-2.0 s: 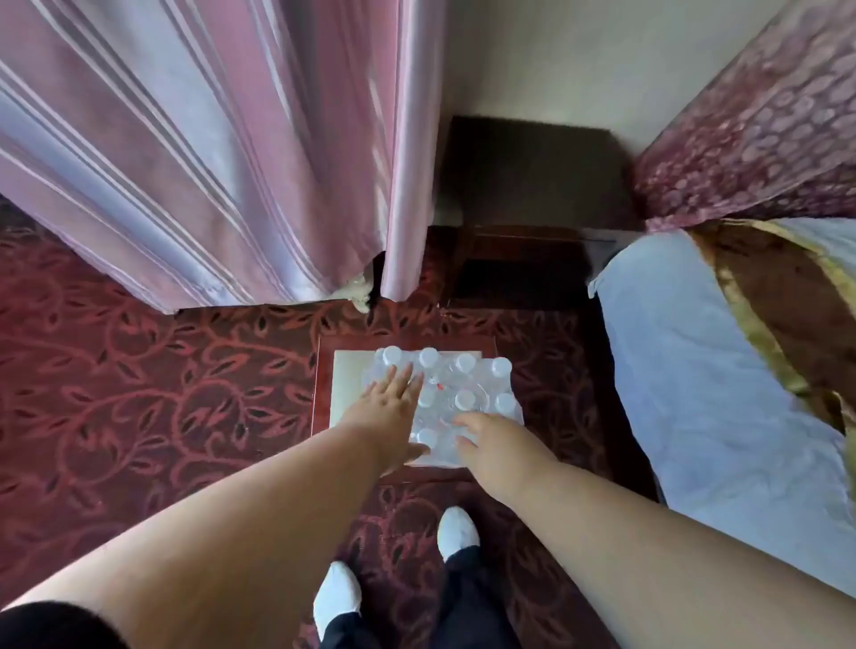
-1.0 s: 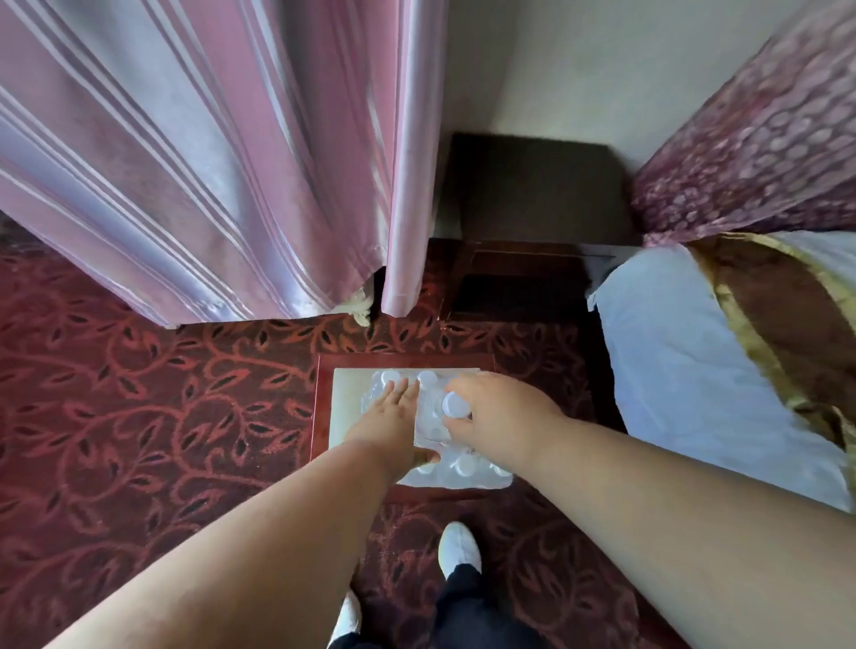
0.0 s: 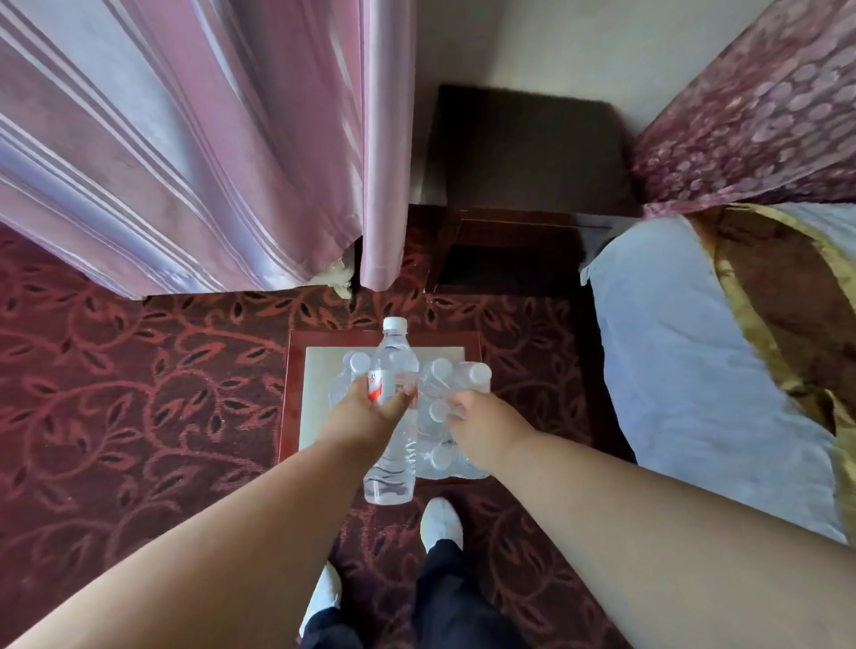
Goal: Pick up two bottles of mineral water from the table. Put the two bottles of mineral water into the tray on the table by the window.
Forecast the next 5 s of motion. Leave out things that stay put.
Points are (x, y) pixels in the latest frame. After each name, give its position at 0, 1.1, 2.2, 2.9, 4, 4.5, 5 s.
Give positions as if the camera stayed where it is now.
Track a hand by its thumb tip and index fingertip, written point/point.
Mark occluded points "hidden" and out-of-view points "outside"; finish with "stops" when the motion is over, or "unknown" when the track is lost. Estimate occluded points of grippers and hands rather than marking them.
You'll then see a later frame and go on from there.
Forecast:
clear water bottle with white cap and red label: (392, 415) (390, 402) (385, 411) (376, 405) hidden hidden hidden
clear water bottle with white cap and red label: hidden (461, 399) (430, 409) (430, 399) hidden hidden hidden
left hand: (414, 382)/(385, 383) (403, 395)/(355, 368) (400, 389)/(356, 364) (378, 360)/(381, 364) unknown
right hand: (448, 413)/(448, 402) (495, 377)/(492, 360) (435, 310)/(432, 344) (420, 358)/(437, 337) unknown

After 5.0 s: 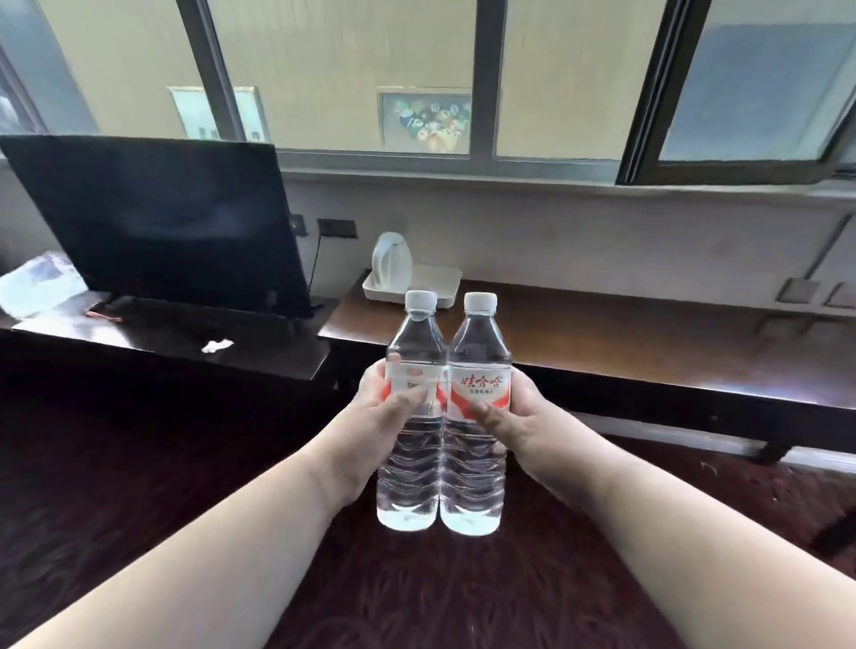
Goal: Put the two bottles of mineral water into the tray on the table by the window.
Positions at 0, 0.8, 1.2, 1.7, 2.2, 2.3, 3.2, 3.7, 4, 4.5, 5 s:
clear water bottle with white cap and red label: (412, 412) (395, 267) (401, 277) (406, 283) (405, 286) (405, 286) (401, 274) (405, 285) (405, 282) (412, 251) (425, 234)
clear water bottle with white cap and red label: (475, 415) (415, 262) (418, 272) (423, 279) (423, 283) (421, 284) (421, 284) (421, 284) (421, 284) (428, 248) (442, 237)
left hand: (432, 382)/(417, 358) (398, 272)/(396, 254) (406, 284)/(399, 268) (409, 289)/(404, 276) (406, 294)/(403, 276) (404, 294)/(403, 275) (399, 287)/(404, 276) (403, 289)/(405, 281) (404, 286)/(407, 270) (416, 252)/(417, 245) (426, 240)/(425, 234)
right hand: (461, 393)/(465, 370) (402, 267)/(419, 261) (414, 282)/(416, 275) (415, 291)/(427, 274) (416, 291)/(441, 278) (420, 261)/(443, 256) (402, 255)/(404, 253) (402, 256)/(407, 252) (444, 287)/(440, 278) (421, 251)/(430, 244) (434, 244)/(439, 242)

